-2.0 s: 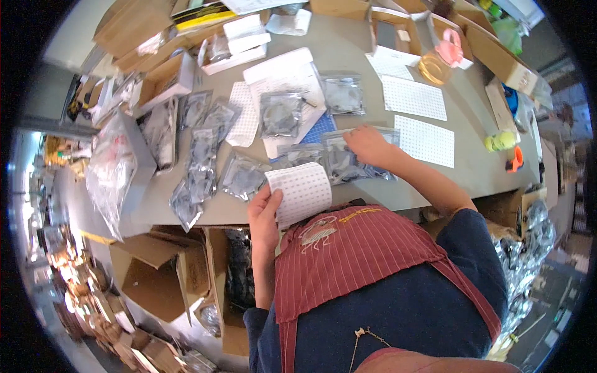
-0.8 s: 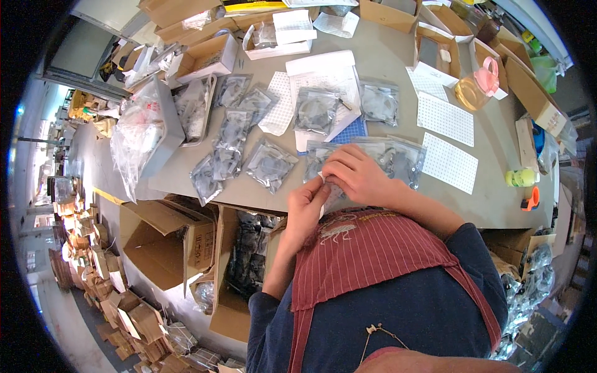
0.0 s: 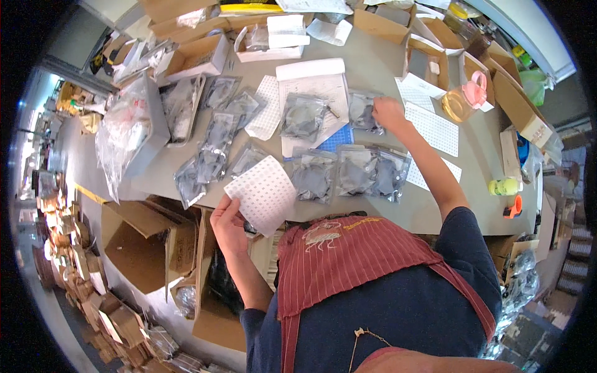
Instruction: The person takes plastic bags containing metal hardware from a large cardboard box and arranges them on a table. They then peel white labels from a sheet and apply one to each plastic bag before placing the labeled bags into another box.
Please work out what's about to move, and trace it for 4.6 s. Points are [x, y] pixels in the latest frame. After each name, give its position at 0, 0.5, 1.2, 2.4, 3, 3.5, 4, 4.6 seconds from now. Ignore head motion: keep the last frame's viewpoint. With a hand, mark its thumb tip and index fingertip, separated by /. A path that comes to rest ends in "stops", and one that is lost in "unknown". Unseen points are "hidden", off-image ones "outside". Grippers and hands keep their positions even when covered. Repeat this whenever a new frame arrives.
white label sheet: [263, 194] [253, 206] [223, 226] [242, 210] [269, 193] [245, 206] [250, 212] [243, 216]
left hand: [235, 200]/[236, 187] [230, 221]/[231, 208] [233, 231]/[236, 218] [235, 207]/[239, 197] [253, 196]/[260, 191] [256, 208]/[258, 199] [247, 209]/[252, 201] [239, 211]/[245, 206]
right hand: [374, 109]/[377, 106] [318, 175]/[317, 168] [238, 222]/[229, 215] [252, 195]/[248, 193] [301, 124]/[302, 117] [262, 199]/[257, 190] [252, 202]/[249, 195] [244, 207]/[240, 201]

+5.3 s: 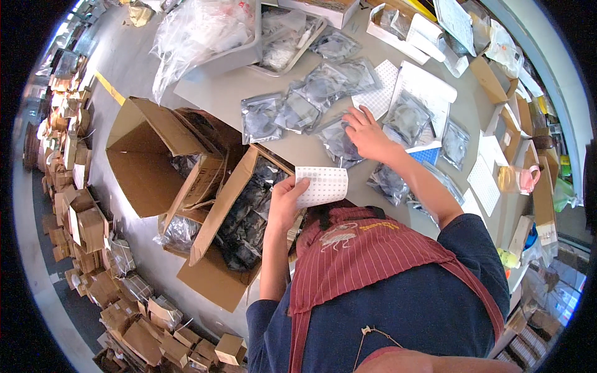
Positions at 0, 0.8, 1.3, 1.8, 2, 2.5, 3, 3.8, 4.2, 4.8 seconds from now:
white label sheet: [322, 186] [315, 184] [314, 179] [316, 177] [318, 180] [321, 177] [301, 187] [311, 173] stops
left hand: [306, 180]/[313, 179] [320, 179]/[321, 170] [322, 179]/[324, 179] [322, 178]/[321, 181] [323, 181]/[320, 181] [320, 173]/[324, 168] [291, 182]/[293, 176] [305, 170]/[307, 165] [303, 163]/[307, 157] [302, 167]/[305, 158]
right hand: [356, 137]/[352, 130] [328, 171]/[322, 160] [329, 171]/[326, 164] [331, 172]/[328, 165] [331, 175]/[330, 168] [334, 172]/[329, 169] [361, 73]/[364, 76] [349, 52]/[350, 48] [320, 149]/[313, 141] [320, 154]/[315, 148]

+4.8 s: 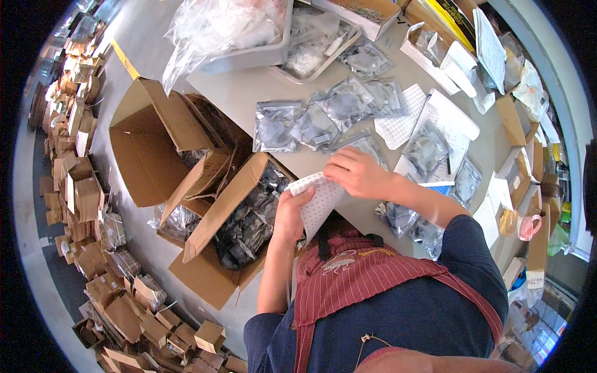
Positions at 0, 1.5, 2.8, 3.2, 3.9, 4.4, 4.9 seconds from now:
white label sheet: [318, 199] [296, 199] [282, 208] [281, 214] [290, 221] [283, 227] [287, 198]
left hand: [313, 189]/[317, 180] [285, 194]/[293, 182] [263, 203]/[269, 194] [265, 212]/[270, 200] [279, 214]/[282, 200] [257, 204]/[264, 200] [274, 169]/[282, 164]
right hand: [334, 179]/[330, 173] [314, 176]/[306, 165] [285, 124]/[285, 120] [297, 177]/[293, 170] [307, 206]/[306, 201] [312, 217]/[310, 210] [341, 231]/[342, 226]

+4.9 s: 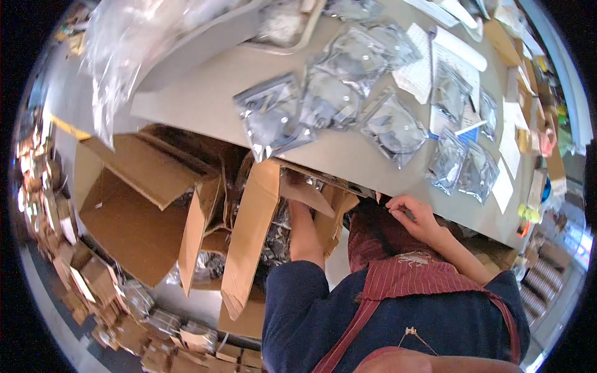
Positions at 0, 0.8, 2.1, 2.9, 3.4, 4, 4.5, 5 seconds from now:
white label sheet: [306, 194] [283, 199] [281, 233] [429, 241] [405, 226] [369, 178] [370, 130] [437, 218]
white label sheet: [415, 65] [415, 65] [415, 65] [415, 65] [415, 65] [415, 65] [420, 55] [490, 129]
silver plastic bag of hardware: hidden hidden hidden [525, 241] [498, 232] [487, 216] [503, 227] [538, 258]
left hand: [278, 168]/[284, 159] [268, 172]/[275, 164] [261, 229]/[266, 222] [463, 207]/[459, 207] [438, 205]/[430, 206] [415, 119]/[408, 125] [403, 64]/[407, 71] [468, 167]/[453, 179]
right hand: [395, 213]/[394, 207] [411, 221]/[411, 216] [413, 211]/[412, 204] [493, 216]/[493, 213] [464, 209]/[467, 207] [465, 203]/[481, 198] [472, 211]/[478, 205] [482, 207]/[477, 184]

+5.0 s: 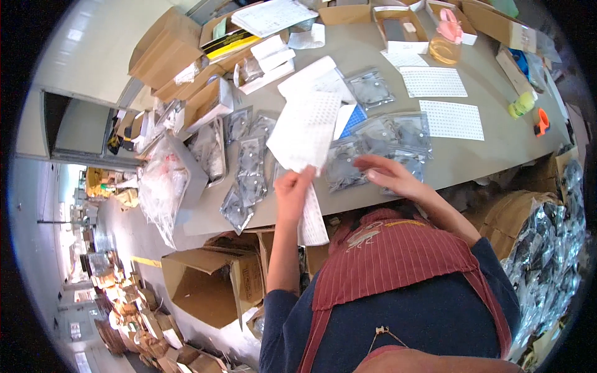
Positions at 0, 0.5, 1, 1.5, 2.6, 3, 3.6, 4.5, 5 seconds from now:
white label sheet: [312, 217] [311, 237] [291, 220] [316, 226] [340, 230] [349, 228] stops
white label sheet: [305, 131] [335, 138] [336, 162] [334, 162] [345, 165] [356, 167] [373, 170] [366, 166] [356, 167]
left hand: [309, 170]/[308, 185] [320, 196]/[318, 193] [294, 167]/[289, 152] [328, 171]/[330, 166] [347, 177]/[348, 167] [356, 177]/[356, 167] [361, 176]/[362, 174] [364, 176]/[367, 172] [361, 178]/[359, 178]
right hand: [372, 176]/[360, 161] [358, 129]/[350, 123] [359, 163]/[347, 154] [379, 152]/[372, 133] [359, 168]/[360, 155] [368, 170]/[370, 163] [411, 132]/[413, 129] [374, 169]/[372, 160] [374, 172]/[371, 164]

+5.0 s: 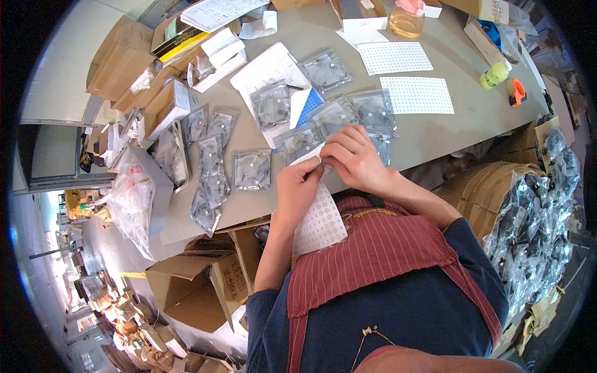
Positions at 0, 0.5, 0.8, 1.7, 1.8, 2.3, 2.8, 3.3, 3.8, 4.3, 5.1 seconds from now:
white label sheet: [318, 221] [291, 216] [279, 217] [280, 218] [273, 216] [270, 213] [276, 209] [278, 208] [269, 203] [242, 219] [253, 227]
white label sheet: [312, 157] [299, 154] [284, 160] [277, 155] [285, 155] [269, 152] [272, 152] [273, 150] [267, 148] [248, 164] [247, 171]
left hand: [320, 167]/[318, 167] [289, 167]/[289, 159] [274, 174]/[273, 165] [272, 165]/[273, 158] [271, 170]/[271, 164] [271, 158]/[275, 157] [282, 158]/[281, 151] [283, 156]/[285, 149] [276, 152]/[281, 149] [239, 175]/[244, 170] [243, 182]/[249, 178]
right hand: [333, 159]/[327, 152] [369, 140]/[369, 137] [366, 157]/[369, 153] [308, 138]/[292, 128] [306, 147]/[289, 135] [292, 140]/[277, 127] [288, 144]/[280, 137] [292, 142]/[286, 136] [294, 145]/[280, 138] [329, 71]/[332, 67] [270, 100]/[265, 96]

